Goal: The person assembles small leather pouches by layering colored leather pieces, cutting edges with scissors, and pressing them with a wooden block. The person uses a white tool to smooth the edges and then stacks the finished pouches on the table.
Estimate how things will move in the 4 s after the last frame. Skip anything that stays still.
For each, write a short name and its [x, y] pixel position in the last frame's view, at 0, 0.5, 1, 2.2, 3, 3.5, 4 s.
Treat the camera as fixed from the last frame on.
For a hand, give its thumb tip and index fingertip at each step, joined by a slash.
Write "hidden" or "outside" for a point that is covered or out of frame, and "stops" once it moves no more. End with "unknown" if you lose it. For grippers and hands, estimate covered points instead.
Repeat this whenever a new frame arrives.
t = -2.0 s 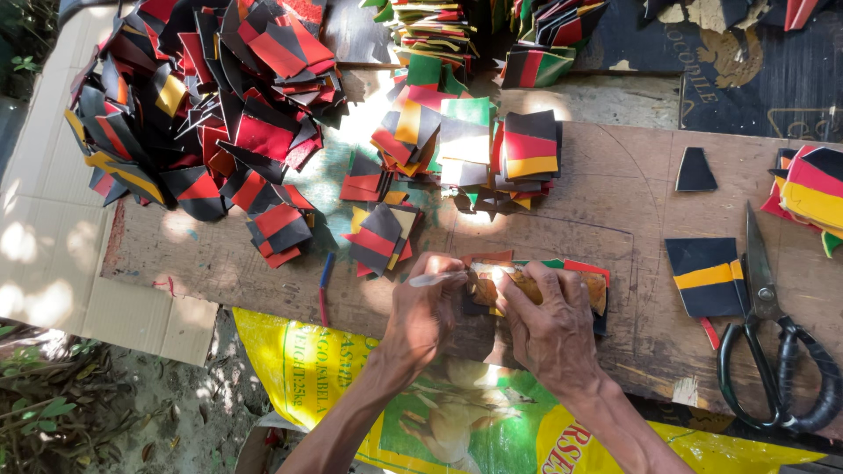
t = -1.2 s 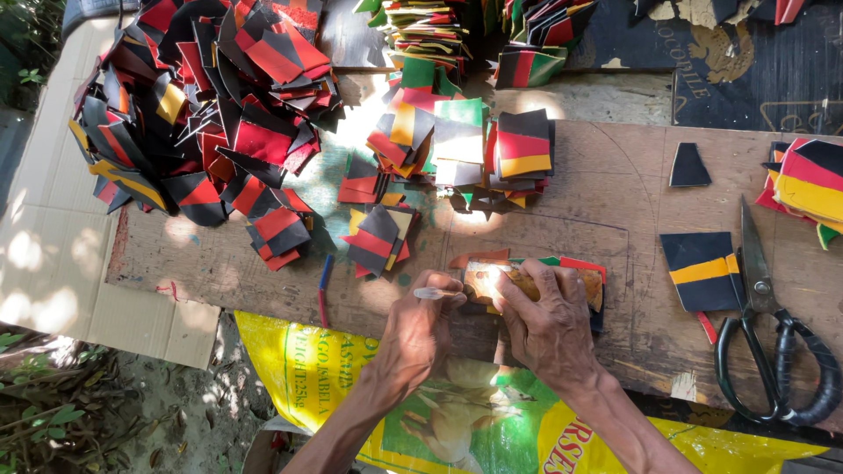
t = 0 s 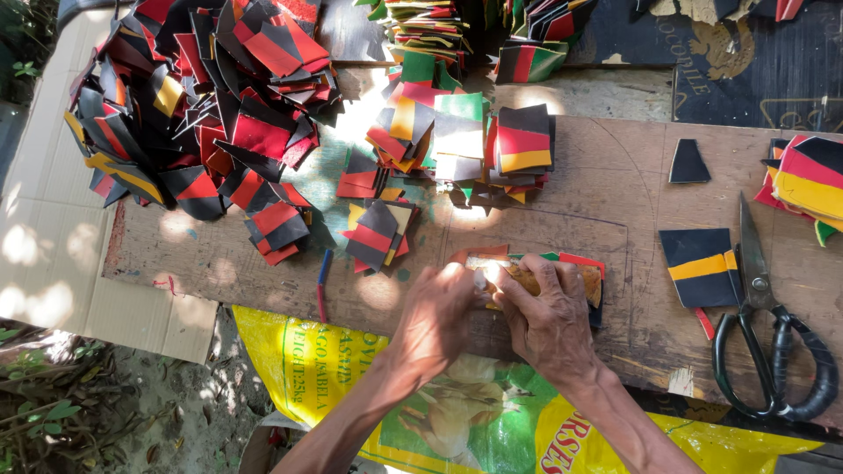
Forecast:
white ballpoint pen: [472, 274] [473, 275] [491, 274] [555, 291] [537, 281] [571, 291] [567, 288]
left hand: [466, 302]/[486, 289] [475, 302]/[488, 286] [498, 302]/[505, 281] [544, 312]/[555, 288] [534, 309]/[549, 294] [564, 314]/[565, 295] [569, 312]/[582, 296]
right hand: [500, 298]/[498, 274] [519, 301]/[502, 272] [538, 299]/[527, 289] [570, 302]/[558, 291] [574, 305]/[558, 294] [579, 301]/[558, 284] [588, 301]/[559, 285]

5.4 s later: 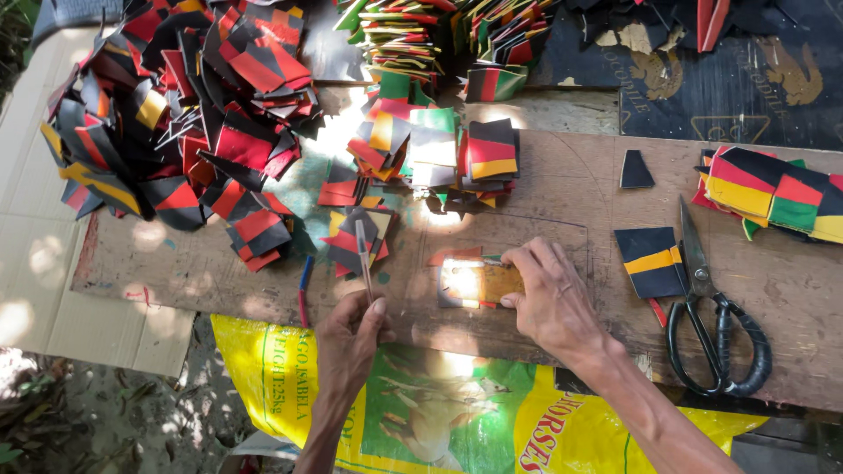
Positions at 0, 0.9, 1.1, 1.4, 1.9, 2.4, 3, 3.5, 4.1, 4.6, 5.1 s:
white ballpoint pen: [365, 261] [403, 266] [398, 264] [389, 264] stops
worn orange-brown wooden block: [501, 284] [657, 317] [645, 315] [664, 313] stops
multicolored leather patchwork strip: [495, 261] [495, 261] [495, 261] [509, 284] [508, 281] [500, 282] [833, 200] [799, 192] [834, 187] [819, 185] [819, 185]
left hand: [380, 303]/[383, 297] [382, 304]/[373, 293] [389, 302]/[378, 282] [466, 263]/[467, 253] [485, 265]/[480, 250] [489, 248]/[494, 246] outside [821, 149]/[827, 136] [755, 199]/[806, 150] [515, 261]/[522, 258] [377, 276]/[374, 268]
right hand: [505, 301]/[508, 263] [660, 315]/[670, 285] [649, 320]/[667, 292] [561, 285]/[567, 269] [532, 271]/[536, 255] [534, 264]/[540, 254] outside outside outside [750, 273]/[754, 265] [506, 185]/[508, 167]

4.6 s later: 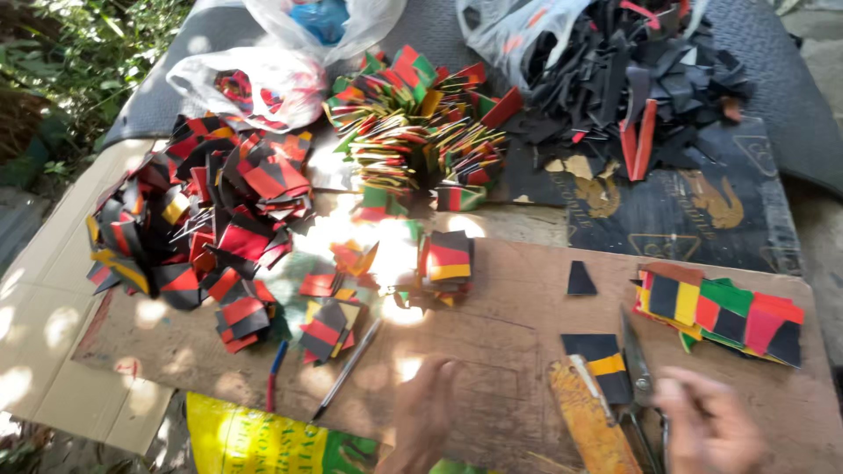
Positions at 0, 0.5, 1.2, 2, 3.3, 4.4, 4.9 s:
green, black and yellow leather piece: [395, 248] [395, 248] [395, 248] [459, 387] [448, 384] [453, 382] [452, 390]
yellow, red and black leather piece: [448, 257] [448, 257] [448, 257] [448, 257] [480, 309] [429, 365] [429, 369]
left hand: [456, 362]/[464, 359] [330, 367]/[327, 359] [317, 358]/[311, 352] [379, 395]/[373, 387] [383, 387]/[380, 369] [388, 341]/[389, 353] [417, 378]/[406, 343]
right hand: [671, 389]/[676, 381] [444, 293]/[446, 278] [467, 367]/[473, 334] [460, 433]/[478, 355] [482, 324]/[489, 309] [449, 403]/[448, 370] [486, 407]/[487, 379]

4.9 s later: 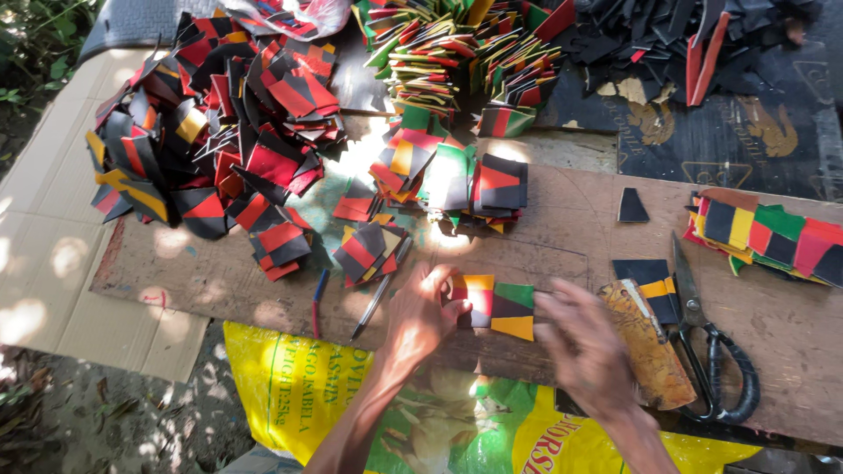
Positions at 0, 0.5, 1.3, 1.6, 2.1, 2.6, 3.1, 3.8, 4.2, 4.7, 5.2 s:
yellow, red and black leather piece: [473, 300] [448, 289] [478, 299] [487, 301] [501, 304] [505, 304] [510, 305] [515, 306] [516, 307] [515, 310] [532, 341]
large black-handled scissors: [693, 313] [690, 315] [614, 393] [545, 400] [534, 392] [537, 391] [543, 393] [544, 396] [544, 396] [541, 400] [549, 391]
left hand: [468, 307]/[455, 273] [429, 288]/[416, 265] [483, 319]/[472, 284] [492, 324]/[480, 281] [504, 330]/[491, 287] [508, 330]/[495, 285] [515, 330]/[501, 287] [518, 330]/[506, 287] [519, 330]/[508, 286] [515, 330]/[508, 293] [527, 363]/[530, 321]
right hand: [543, 332]/[543, 305] [696, 396]/[729, 362] [580, 454]/[591, 444] [555, 426]/[533, 439] [506, 434]/[518, 432] [509, 428]/[523, 432] [529, 432]/[527, 436] [532, 434]/[531, 440] [532, 429]/[532, 444] [528, 434]/[529, 451] [535, 433]/[532, 436]

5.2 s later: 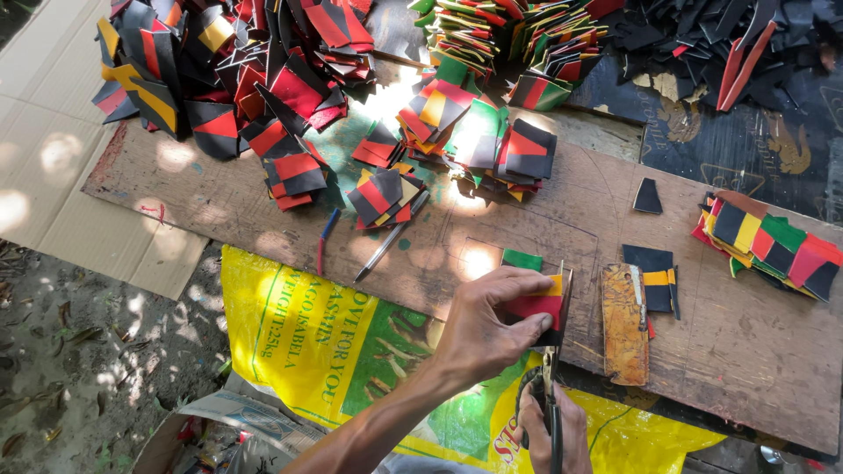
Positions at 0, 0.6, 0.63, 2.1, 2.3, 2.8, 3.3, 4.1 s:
yellow, red and black leather piece: [537, 309] [538, 314] [538, 314] [469, 265] [473, 256] stops
large black-handled scissors: [549, 357] [550, 361] [550, 361] [719, 349] [716, 336] [718, 319] stops
left hand: [542, 321]/[550, 282] [545, 327]/[552, 288] [545, 327]/[552, 288] [466, 262]/[473, 235] [457, 269]/[468, 218] [468, 287]/[469, 210] [471, 281]/[472, 220] [457, 261]/[443, 220]
right hand: [526, 397]/[521, 401] [526, 399]/[521, 410] [526, 399]/[521, 410] [691, 388]/[743, 402] [700, 387]/[733, 389] [513, 297]/[538, 235] [502, 293]/[531, 238] [532, 295]/[557, 261]

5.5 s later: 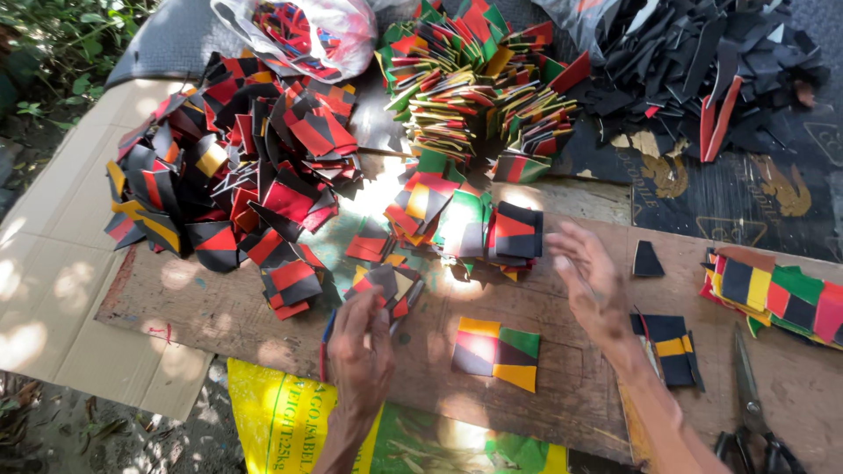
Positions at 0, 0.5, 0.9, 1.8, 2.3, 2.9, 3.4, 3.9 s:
black leather piece with red wedge: [518, 230] [524, 231] [543, 233] [573, 365] stops
left hand: [379, 311]/[375, 289] [430, 353]/[423, 337] [430, 354]/[425, 337] [427, 348]/[422, 333] [427, 348]/[421, 333] [425, 348]/[420, 335] [418, 355]/[407, 332] [408, 347]/[408, 337]
right hand: [559, 259]/[565, 227] [517, 258]/[537, 202] [552, 240]/[568, 223] [574, 404]/[590, 334] [571, 406]/[588, 334] [679, 382]/[700, 351] [676, 415]/[683, 391] [736, 398]/[739, 383]

